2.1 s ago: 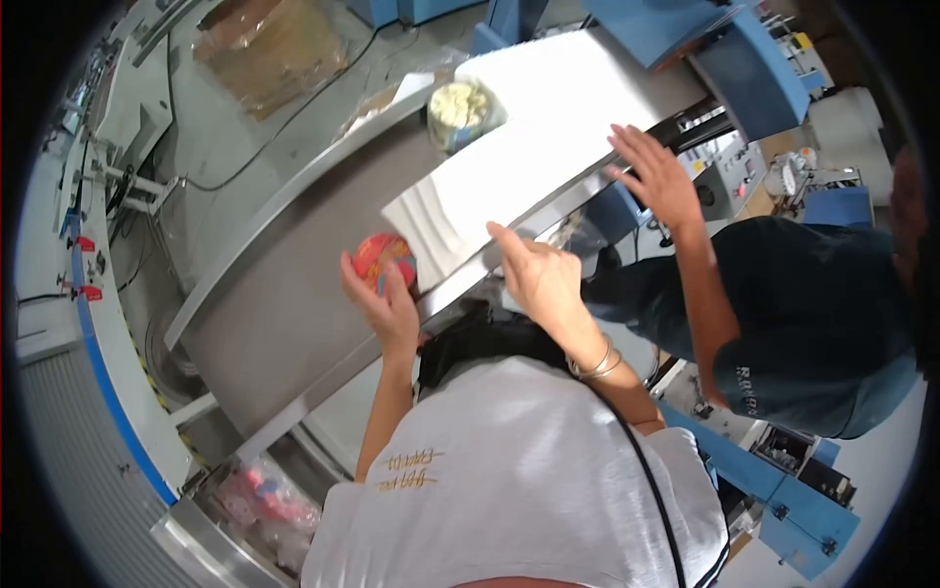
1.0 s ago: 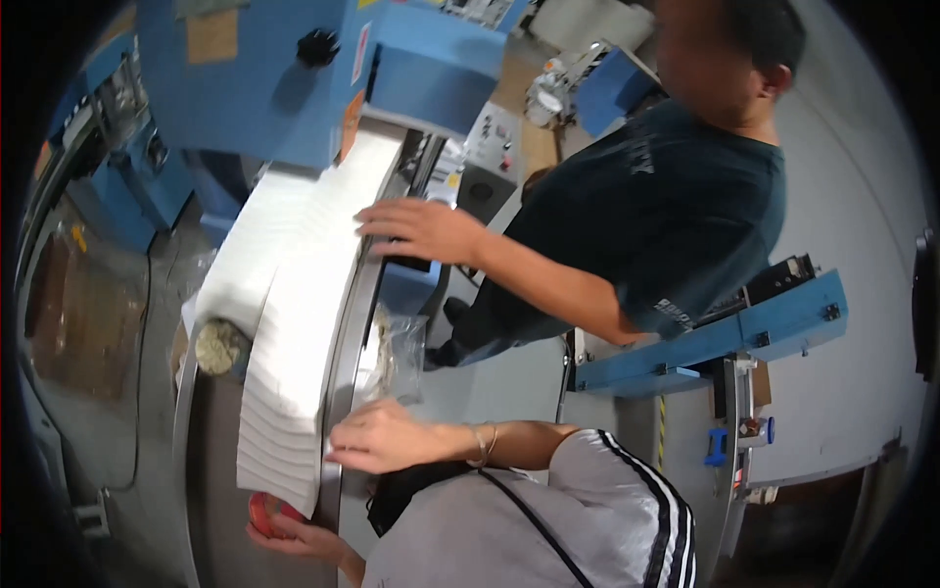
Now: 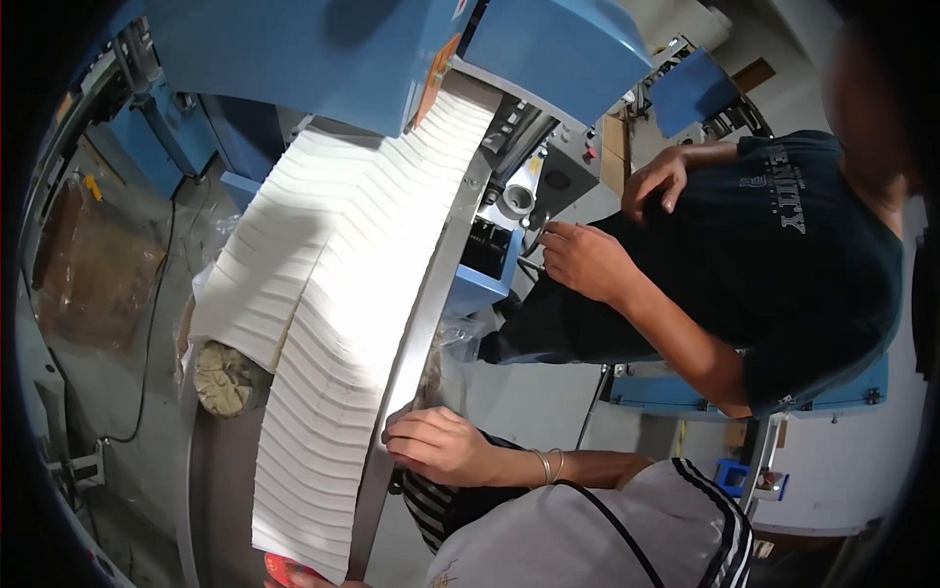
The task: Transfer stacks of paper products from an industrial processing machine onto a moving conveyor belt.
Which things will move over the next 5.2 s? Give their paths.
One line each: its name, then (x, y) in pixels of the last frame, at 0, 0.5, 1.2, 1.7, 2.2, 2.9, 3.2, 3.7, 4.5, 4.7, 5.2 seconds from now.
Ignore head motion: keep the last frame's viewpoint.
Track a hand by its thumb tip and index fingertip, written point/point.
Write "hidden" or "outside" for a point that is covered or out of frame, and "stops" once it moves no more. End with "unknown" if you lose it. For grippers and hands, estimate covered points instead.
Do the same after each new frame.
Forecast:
red patterned can: (291, 572) (291, 568) (289, 560) (289, 554) (286, 551) (286, 548) (290, 559) (288, 557) (279, 540) (235, 547) (231, 545)
long row of white napkins: (331, 404) (331, 404) (331, 404) (331, 404) (331, 404) (331, 404) (331, 404) (331, 404) (331, 404) (331, 404) (307, 423)
left hand: (288, 578)/(264, 578) (287, 567)/(262, 575) (285, 552)/(262, 562) (285, 552)/(262, 560) (282, 543)/(259, 553) (282, 535)/(254, 544) (296, 548)/(260, 563) (307, 545)/(260, 560) (297, 525)/(240, 534) (246, 535)/(206, 547) (345, 517)/(285, 503)
right hand: (405, 456)/(396, 445) (412, 454)/(398, 436) (403, 476)/(385, 469) (314, 304)/(285, 282) (307, 292)/(279, 273) (388, 466)/(362, 448) (398, 526)/(385, 514) (372, 582)/outside (345, 544)/(333, 543) (341, 546)/(325, 548) (371, 525)/(358, 527)

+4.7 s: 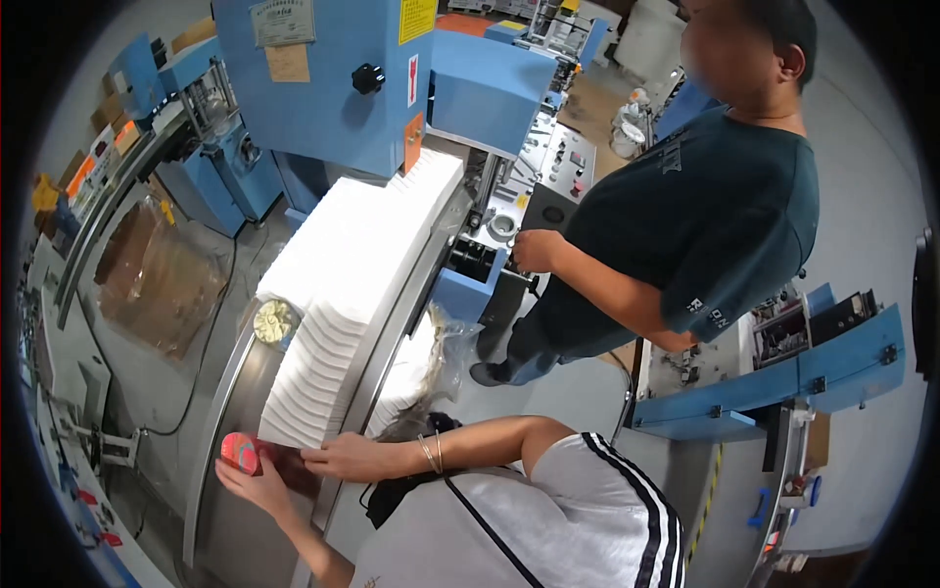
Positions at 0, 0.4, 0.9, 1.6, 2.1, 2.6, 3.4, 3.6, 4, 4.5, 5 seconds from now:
long row of white napkins: (332, 345) (326, 356) (340, 333) (338, 329) (334, 336) (321, 365) (251, 558) (230, 543) (256, 462) (294, 407) (273, 475)
left hand: (257, 458)/(220, 457) (341, 446)/(297, 431) (329, 442)/(279, 445) (326, 446)/(279, 448) (291, 430)/(286, 435) (297, 444)/(283, 437) outside outside (233, 529)/(228, 512) (269, 480)/(260, 468) (240, 546)/(246, 542)
right hand: (330, 469)/(316, 464) (353, 434)/(341, 429) (424, 254)/(426, 229) (418, 253)/(413, 237) (392, 244)/(411, 237) (369, 301)/(375, 274) (279, 538)/(265, 479) (242, 508)/(236, 455) (300, 425)/(319, 388) (349, 354)/(360, 305) (278, 379)/(306, 358)

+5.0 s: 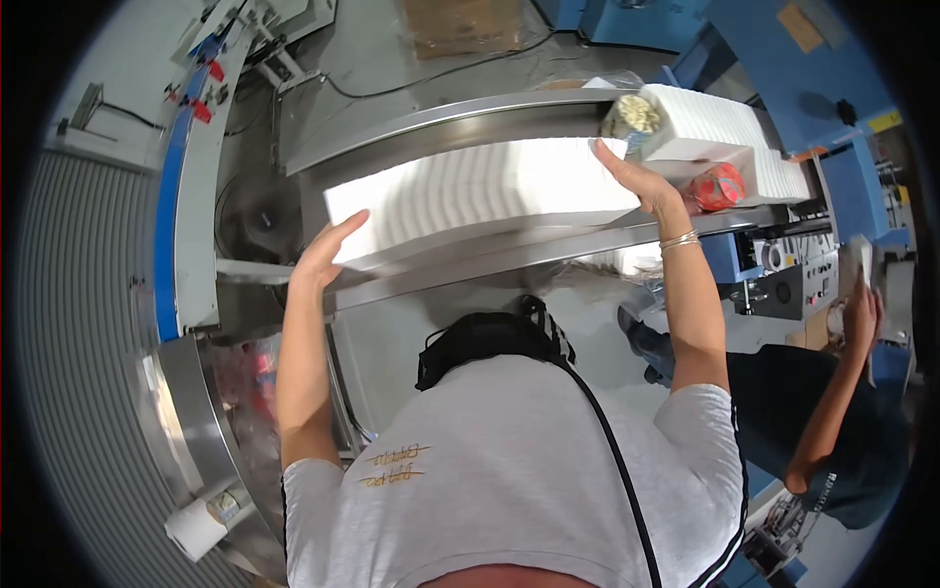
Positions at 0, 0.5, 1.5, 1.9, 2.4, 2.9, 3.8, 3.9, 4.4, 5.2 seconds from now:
long row of white napkins: (477, 196) (459, 195) (215, 434) (218, 455) (203, 433) (200, 424) (192, 431) (186, 428) (183, 429) (189, 437)
small white napkin stack: hidden hidden hidden hidden hidden hidden hidden hidden (140, 365) (106, 225)
left hand: (364, 211)/(356, 216) (386, 210)/(385, 217) (234, 487)/(243, 480) (238, 495)/(258, 498) (214, 429)/(232, 406) (200, 371)/(207, 348) (188, 359)/(173, 370) (190, 364)/(175, 369) (190, 363)/(179, 374) (196, 385)/(185, 390)
right hand: (593, 148)/(599, 161) (539, 185)/(556, 173) (186, 380)/(183, 366) (177, 420)/(180, 392) (191, 469)/(185, 460) (215, 490)/(213, 503) (192, 354)/(180, 363) (189, 348)/(174, 358) (193, 341)/(187, 345) (182, 327)/(187, 320)

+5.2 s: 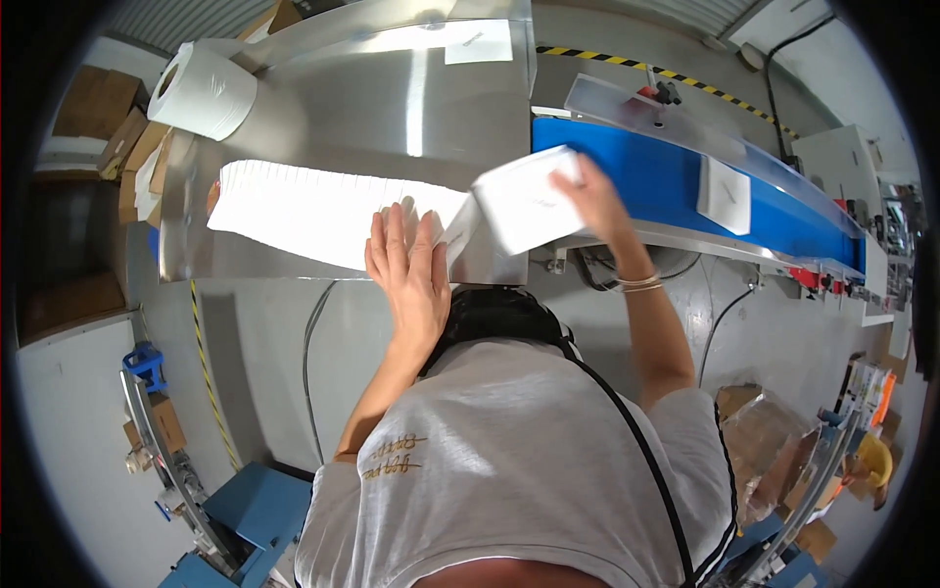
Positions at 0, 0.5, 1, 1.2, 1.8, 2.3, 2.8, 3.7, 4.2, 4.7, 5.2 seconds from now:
long row of white napkins: (338, 213) (332, 212) (329, 212) (326, 209) (325, 207) (319, 205) (312, 203) (306, 200) (304, 202) (297, 200) (289, 196)
small white napkin stack: (529, 198) (829, 239) (829, 239) (829, 239) (829, 239) (829, 239) (829, 239) hidden hidden hidden hidden
small white napkin stack: hidden (458, 219) (628, 174) (806, 232) (806, 232) (806, 232) (806, 232) (806, 232) hidden hidden hidden
small white napkin stack: hidden hidden hidden (428, 216) (791, 215) (791, 215) (791, 215) (791, 215) (791, 215) (791, 215) hidden
small white napkin stack: hidden hidden hidden hidden hidden (556, 164) (713, 185) stops
small white napkin stack: hidden hidden hidden hidden hidden hidden (323, 225) (746, 181) stops
small white napkin stack: hidden hidden hidden hidden hidden hidden hidden (341, 216) (603, 161) (817, 218) (817, 218)
small white napkin stack: hidden hidden hidden hidden hidden hidden hidden hidden hidden (519, 155) (699, 137)
left hand: (438, 249)/(430, 218) (436, 255)/(447, 230) (422, 247)/(426, 221) (427, 250)/(435, 226) (412, 242)/(416, 217) (401, 236)/(396, 211) (410, 244)/(408, 216) (390, 236)/(393, 210) (373, 231)/(377, 209) (358, 227)/(356, 203) (376, 233)/(366, 211)
right hand: (549, 177)/(557, 178) (490, 236)/(478, 195) (657, 165)/(685, 159) (502, 224)/(491, 176) (593, 169)/(613, 134) (597, 154)/(596, 158) (447, 228)/(433, 191) (442, 226)/(427, 188) (591, 154)/(620, 130) (580, 147)/(578, 156) (422, 216)/(415, 186)

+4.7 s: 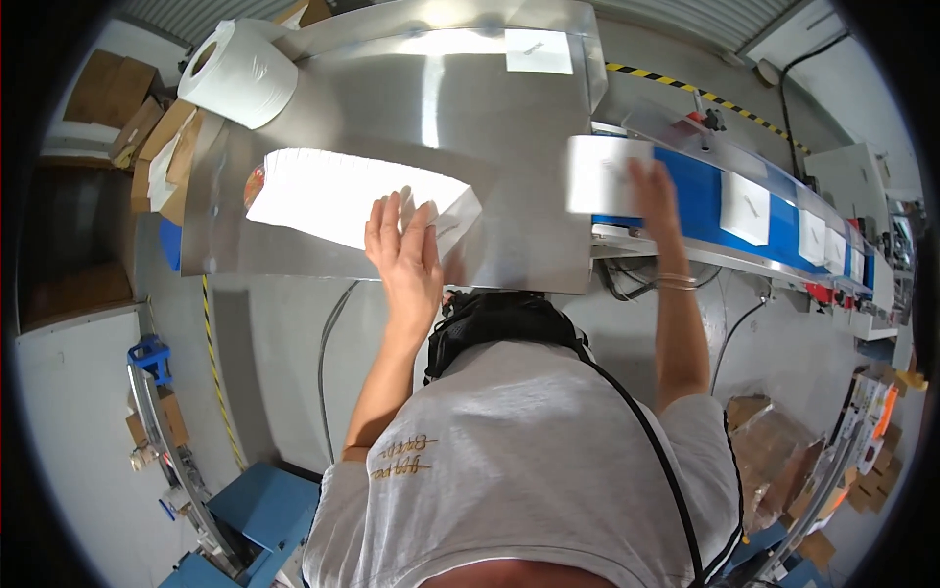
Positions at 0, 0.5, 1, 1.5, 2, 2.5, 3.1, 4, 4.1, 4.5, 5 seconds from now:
long row of white napkins: (361, 200) (353, 194) (352, 196) (352, 191) (341, 190) (340, 192) (331, 191) (323, 186) (321, 188) (320, 188) (313, 187)
small white napkin stack: (608, 176) (811, 214) (811, 214) (811, 214) (811, 214) (811, 214) (811, 214) hidden hidden hidden hidden
small white napkin stack: hidden (458, 202) (770, 191) (770, 191) (770, 191) (770, 191) (770, 191) (770, 191) (770, 191) hidden hidden
small white napkin stack: hidden hidden hidden (584, 179) (716, 190) (716, 190) (716, 190) (716, 190) (716, 190) (716, 190) hidden
small white napkin stack: hidden hidden hidden hidden (392, 190) (633, 167) (777, 202) stops
small white napkin stack: hidden hidden hidden hidden hidden hidden (617, 170) (740, 200) stops
small white napkin stack: hidden hidden hidden hidden hidden hidden hidden (570, 140) (683, 148) stops
small white napkin stack: hidden hidden hidden hidden hidden hidden hidden hidden hidden (423, 181) (753, 195)
left hand: (426, 232)/(428, 207) (448, 240)/(438, 216) (418, 235)/(422, 214) (411, 224)/(410, 199) (415, 232)/(419, 210) (395, 223)/(400, 202) (383, 216)/(385, 195) (374, 216)/(377, 197) (374, 218)/(378, 199) (362, 211)/(355, 182) (367, 215)/(373, 198)
right hand: (631, 165)/(626, 172) (486, 224)/(480, 194) (603, 173)/(623, 142) (617, 171)/(615, 175) (459, 218)/(451, 185) (646, 159)/(670, 146) (635, 166)/(644, 171) (611, 156)/(622, 146) (580, 164)/(589, 145) (492, 181)/(491, 172) (465, 193)/(462, 151)

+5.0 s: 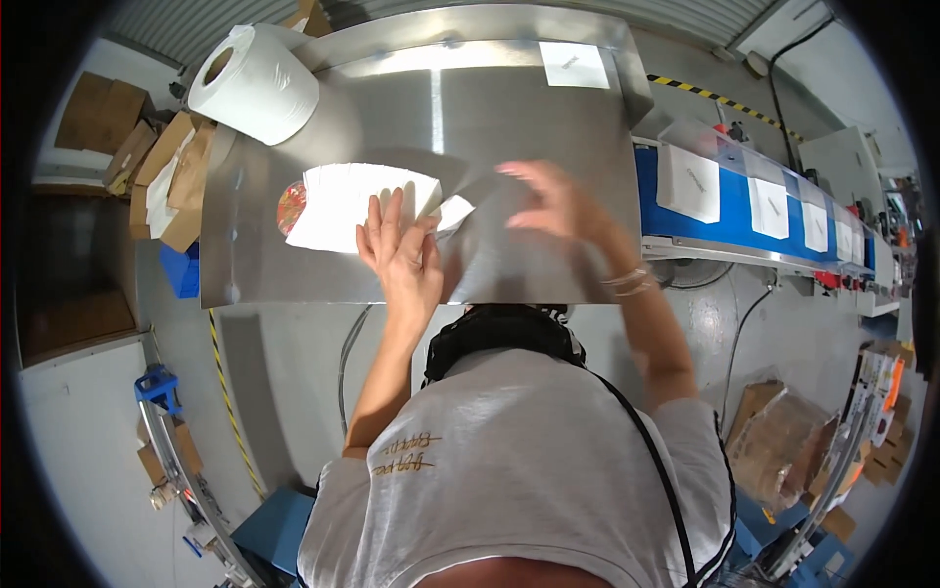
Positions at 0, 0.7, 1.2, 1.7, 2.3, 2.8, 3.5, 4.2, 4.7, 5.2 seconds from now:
long row of white napkins: (364, 207) (363, 207) (358, 206) (348, 205) (351, 203) (342, 202) (348, 204) (345, 203) (332, 192) (343, 195)
small white napkin stack: (452, 215) (737, 199) (737, 199) (737, 199) (737, 199) (737, 199) (737, 199) hidden hidden hidden
small white napkin stack: hidden hidden (531, 195) (738, 199) (738, 199) (738, 199) (738, 199) (738, 199) (738, 199) hidden
small white napkin stack: hidden hidden hidden (332, 210) (652, 175) (760, 201) stops
small white napkin stack: hidden hidden hidden hidden hidden (341, 199) (649, 185) (788, 220) stops
small white napkin stack: hidden hidden hidden hidden hidden hidden hidden (480, 188) (692, 183) (692, 183)
small white napkin stack: hidden hidden hidden hidden hidden hidden hidden hidden (376, 199) (516, 179)
left hand: (427, 237)/(434, 219) (399, 232)/(402, 213) (386, 224)/(381, 199) (391, 231)/(397, 211) (377, 214)/(376, 196) (383, 226)/(388, 209) (361, 216)/(360, 194) (346, 217)/(337, 193) (348, 220)/(350, 203) (336, 218)/(304, 200)
right hand: (524, 211)/(519, 169) (615, 173)/(633, 149) (561, 174)/(570, 169) (504, 195)/(503, 161) (665, 166)/(685, 159) (416, 212)/(408, 175) (674, 171)/(682, 165) (522, 166)/(530, 162) (496, 179)/(493, 139) (532, 157)/(533, 153)

